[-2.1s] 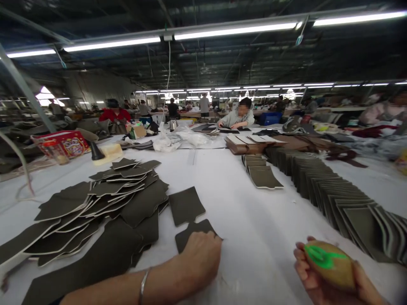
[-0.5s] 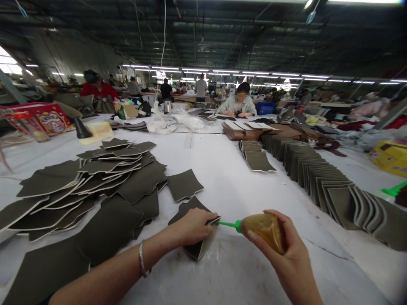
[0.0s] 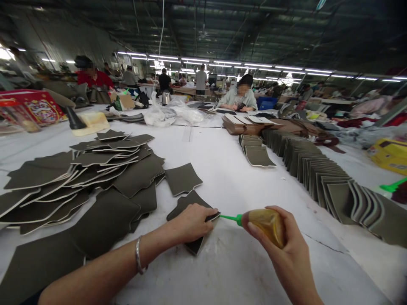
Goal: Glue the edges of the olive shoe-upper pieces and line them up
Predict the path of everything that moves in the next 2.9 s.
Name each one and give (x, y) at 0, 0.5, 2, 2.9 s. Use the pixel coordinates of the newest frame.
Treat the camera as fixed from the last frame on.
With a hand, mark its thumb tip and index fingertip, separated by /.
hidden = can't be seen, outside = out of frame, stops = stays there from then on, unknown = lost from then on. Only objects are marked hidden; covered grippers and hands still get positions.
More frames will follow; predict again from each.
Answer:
right hand: (253, 222)/(267, 212) (253, 224)/(264, 214) (254, 232)/(262, 222) (255, 228)/(264, 217)

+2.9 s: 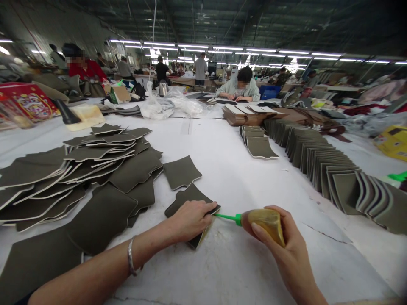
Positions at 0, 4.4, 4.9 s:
olive shoe-upper piece: (192, 210) (265, 152) (265, 152)
olive shoe-upper piece: (182, 172) (189, 200) (187, 195)
left hand: (209, 214)/(219, 207) (192, 227)/(199, 217) unknown

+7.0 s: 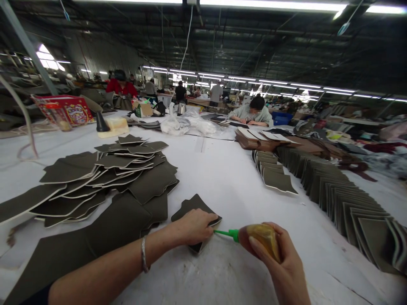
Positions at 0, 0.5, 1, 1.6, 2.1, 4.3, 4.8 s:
glue bottle with green nozzle: (259, 241) (259, 243) (253, 256) (260, 249) (252, 258) hidden hidden
olive shoe-upper piece: (196, 218) (196, 219) (195, 220) (196, 219) (196, 219) (286, 186) (286, 186)
left hand: (208, 229)/(220, 221) (208, 229)/(219, 219) (207, 228)/(219, 218) (207, 229)/(219, 220) (208, 229)/(219, 218) (217, 197)/(216, 191) (165, 184)/(162, 186)
right hand: (255, 236)/(265, 226) (254, 240)/(263, 230) (252, 251)/(257, 238) (255, 247)/(264, 232) (252, 252)/(257, 238) unknown

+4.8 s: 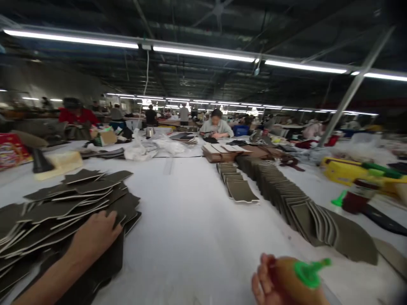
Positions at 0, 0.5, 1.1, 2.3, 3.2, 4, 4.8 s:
glue bottle with green nozzle: hidden (285, 289) (260, 285) (236, 269) (228, 265) (227, 267) (219, 295)
olive shoe-upper piece: (113, 218) (161, 261) (167, 260) (165, 261) (167, 264) stops
left hand: (122, 220)/(120, 224) (156, 226)/(158, 232) (185, 286)/(185, 267) (178, 271)/(192, 260) (180, 274)/(191, 257) (176, 275)/(189, 259) (175, 274)/(189, 258)

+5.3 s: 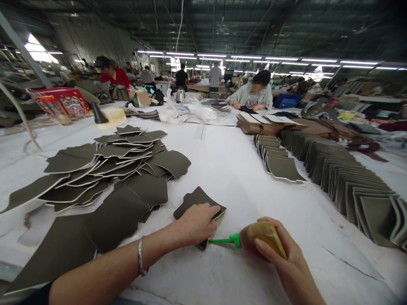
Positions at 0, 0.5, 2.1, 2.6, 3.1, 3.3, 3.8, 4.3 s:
glue bottle with green nozzle: (261, 240) (268, 238) hidden hidden (323, 252) (317, 251) (309, 249) (299, 243)
olive shoe-upper piece: (200, 212) (199, 212) (293, 176) stops
olive shoe-upper piece: (171, 163) (171, 163) (171, 163) (170, 149) (211, 225) (209, 216) (208, 215) (205, 210)
left hand: (211, 220)/(221, 212) (213, 220)/(223, 211) (218, 179)/(214, 160) (165, 144)/(172, 132) (199, 218)/(204, 202) (223, 243)/(223, 224) (222, 246)/(222, 230) (215, 219)/(225, 214)
right hand: (260, 231)/(263, 220) (271, 228)/(264, 225) unknown

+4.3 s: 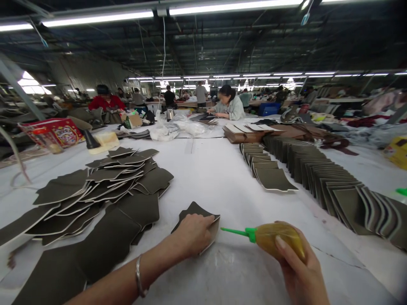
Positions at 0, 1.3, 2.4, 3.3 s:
glue bottle with green nozzle: (278, 241) (251, 220) (249, 240) (255, 221)
right hand: (277, 236)/(278, 223) (246, 218)/(256, 208) (244, 236)/(250, 226) (252, 217)/(258, 210)

